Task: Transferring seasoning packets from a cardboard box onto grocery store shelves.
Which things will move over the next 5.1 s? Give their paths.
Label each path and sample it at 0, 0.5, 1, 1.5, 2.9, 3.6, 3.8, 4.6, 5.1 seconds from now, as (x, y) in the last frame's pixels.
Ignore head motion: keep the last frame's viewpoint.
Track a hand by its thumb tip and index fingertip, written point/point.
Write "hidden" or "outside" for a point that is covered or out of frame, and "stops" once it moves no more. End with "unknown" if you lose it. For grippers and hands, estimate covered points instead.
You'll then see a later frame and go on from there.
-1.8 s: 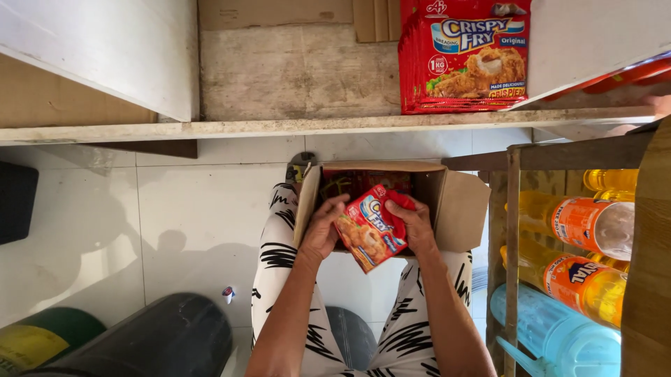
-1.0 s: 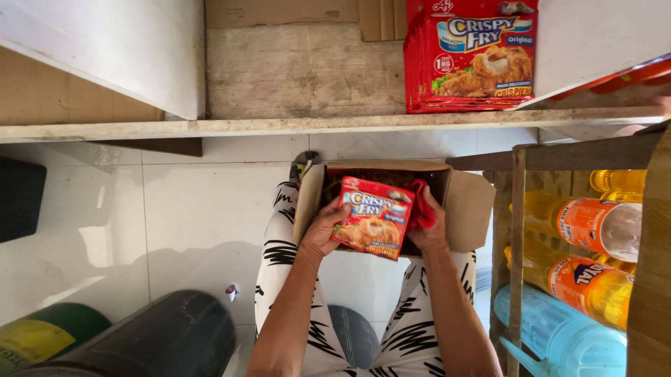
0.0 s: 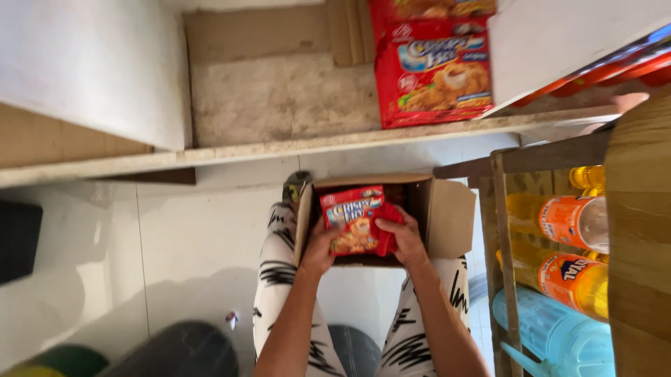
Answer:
red Crispy Fry seasoning packet: (353, 221) (362, 211) (394, 132) (422, 82) outside hidden hidden hidden hidden
red wiping cloth: (388, 227) (400, 221) (376, 231) (362, 234) (362, 234) (362, 234) (362, 234) (386, 238) (388, 232)
left hand: (341, 223)/(340, 210) (345, 225)/(340, 201) (368, 171)/(358, 122) (388, 118)/(375, 69) (432, 34)/outside (337, 231)/(329, 208) (335, 233)/(326, 213) (343, 230)/(338, 217) (344, 230)/(340, 218)
right hand: (379, 221)/(382, 203) (410, 209)/(409, 199) (386, 220)/(387, 213) (412, 192)/(430, 163) (454, 79)/(469, 48) (378, 216)/(379, 201) (371, 231)/(367, 210) (374, 233)/(376, 238) (371, 228)/(374, 231)

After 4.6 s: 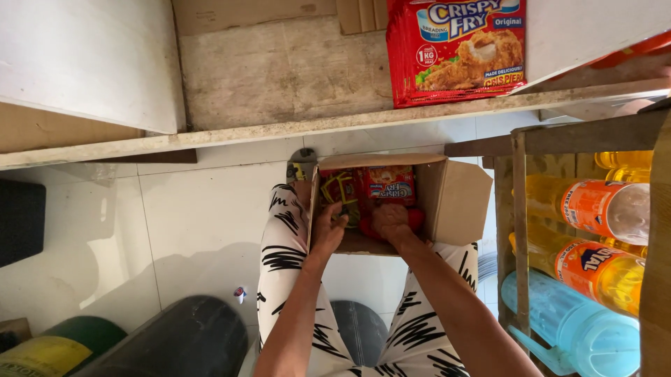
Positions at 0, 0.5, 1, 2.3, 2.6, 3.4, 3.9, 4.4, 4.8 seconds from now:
red Crispy Fry seasoning packet: (389, 185) (389, 185) (378, 201) (343, 228) (352, 231) (350, 208) (355, 210) (360, 205) (370, 224)
red wiping cloth: (390, 223) (392, 218) (394, 227) (344, 186) (378, 195) (396, 193) (401, 196) (400, 207) (400, 207)
left hand: (345, 217)/(341, 203) (347, 216)/(342, 203) (348, 198)/(336, 189) (322, 210)/(338, 201) (324, 206)/(342, 202) (338, 204)/(343, 193) (326, 201)/(337, 190) (323, 206)/(338, 194) (357, 222)/(360, 210)
right hand: (378, 218)/(381, 223) (375, 214)/(378, 216) (362, 240)/(357, 235) (351, 200)/(356, 188) (382, 205)/(380, 185) (417, 194)/(398, 177) (403, 198)/(411, 182) (397, 202)/(392, 198) (407, 202)/(404, 197)

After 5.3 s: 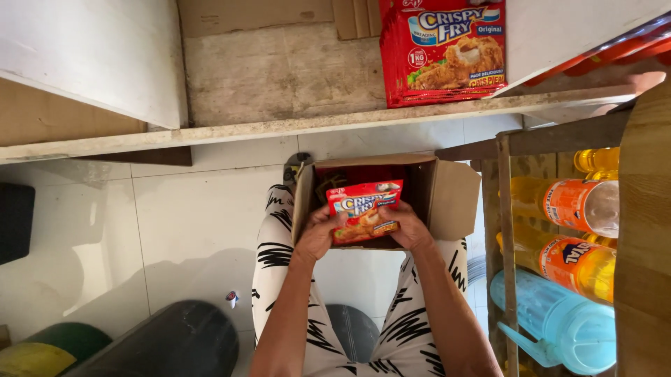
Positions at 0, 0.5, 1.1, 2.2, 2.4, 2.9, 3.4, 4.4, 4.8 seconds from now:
red Crispy Fry seasoning packet: (365, 212) (356, 202) (355, 204) (396, 194) (422, 110) outside outside outside outside
left hand: (341, 212)/(344, 203) (342, 210)/(341, 195) (346, 211)/(348, 198) (357, 196)/(354, 185) (362, 135)/(359, 108) outside (470, 5)/outside (467, 53)/outside (477, 61)/(482, 13)
right hand: (382, 210)/(373, 194) (379, 213)/(376, 196) (369, 217)/(366, 205) (410, 203)/(400, 192) (405, 205)/(395, 190) (387, 208)/(379, 194) (380, 209)/(374, 194) (370, 213)/(365, 202) (364, 211)/(361, 202)

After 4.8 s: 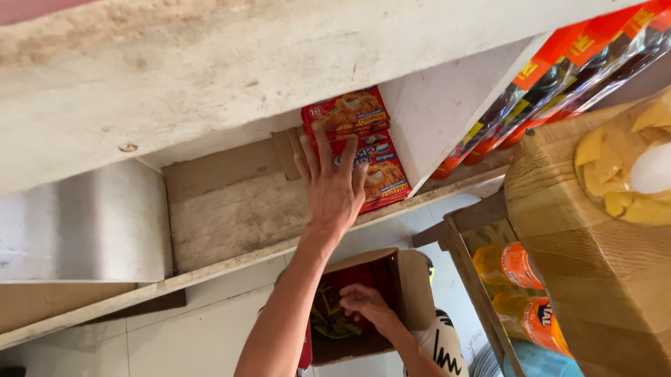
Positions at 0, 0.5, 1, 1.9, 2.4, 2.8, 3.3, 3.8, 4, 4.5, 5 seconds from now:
red Crispy Fry seasoning packet: hidden hidden (356, 286) (353, 278) (355, 280) (342, 286) (321, 295) (325, 295) (335, 307) (337, 298) (332, 293)
red wiping cloth: (364, 285) (364, 285) (308, 243) (292, 221) (302, 235) (253, 250) (214, 207) (236, 249) (248, 264) (282, 272) (253, 265)
left hand: (367, 167)/(356, 140) (351, 308)/(345, 291) (311, 309)/(306, 301) (315, 305)/(315, 300) (318, 304)/(316, 298) (292, 297)/(308, 287) (305, 293)/(319, 284) (307, 293)/(318, 282) (308, 297)/(321, 290) (321, 302)/(318, 294) (320, 297)/(322, 287)
right hand: (344, 303)/(341, 294) (349, 317)/(342, 307) (359, 312)/(369, 287) (362, 300)/(352, 279) (365, 288)/(369, 281) (316, 328)/(317, 321) (337, 282)/(341, 266) (345, 291)/(344, 278) (352, 293)/(351, 279) (359, 268)/(355, 259) (349, 278)/(348, 271)

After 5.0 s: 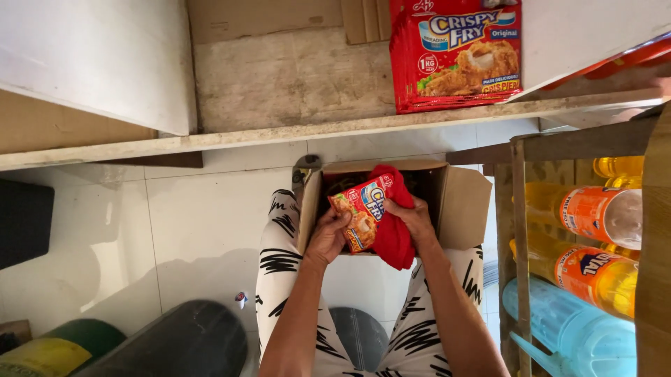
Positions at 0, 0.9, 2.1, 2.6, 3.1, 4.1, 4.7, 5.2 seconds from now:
red Crispy Fry seasoning packet: (362, 213) (372, 196) (468, 3) outside outside outside hidden hidden
red wiping cloth: (394, 220) (406, 220) (373, 195) (369, 196) (365, 196) (364, 220) (345, 214) (359, 223)
left hand: (348, 213)/(351, 202) (345, 208)/(347, 185) (442, 32)/(434, 9) outside outside (440, 151)/(421, 113) (339, 200)/(335, 191) (343, 204)/(343, 202)
right hand: (386, 203)/(384, 195) (418, 201)/(417, 196) (368, 208)/(378, 194) unknown

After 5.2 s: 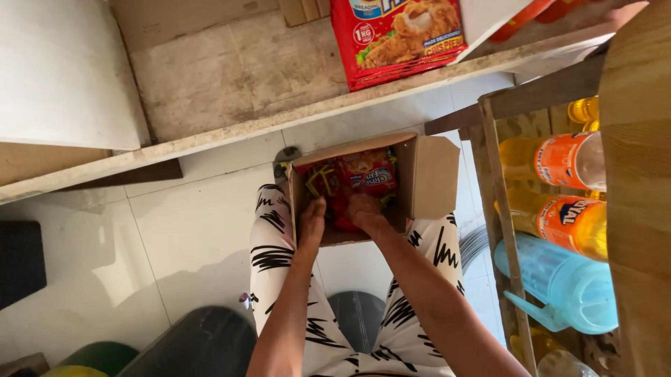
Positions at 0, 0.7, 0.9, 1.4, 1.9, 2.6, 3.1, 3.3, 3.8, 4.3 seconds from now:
red Crispy Fry seasoning packet: (369, 172) (369, 172) (369, 172) (367, 171) (358, 179) (314, 192) (300, 201) (310, 195) (324, 193) (340, 235)
red wiping cloth: (346, 213) (350, 212) (348, 213) (348, 214) (340, 214) (376, 203) (330, 203) (330, 208) (349, 222) (362, 203)
left hand: (322, 201)/(323, 197) (327, 201)/(328, 198) (327, 202)/(328, 200) (327, 203)/(328, 201) (319, 196)/(318, 195) (304, 194)/(310, 186) (315, 204)/(323, 192) (319, 205)/(319, 187) (315, 207)/(316, 186) (309, 215)/(336, 201)
right hand: (352, 205)/(353, 206) (348, 202)/(353, 201) (349, 201)/(348, 193) (351, 201)/(359, 202) (349, 213)/(342, 199) (390, 196)/(382, 184) (296, 219)/(293, 194) (314, 188)/(314, 168) (356, 175)/(348, 166) (342, 189)/(347, 187)

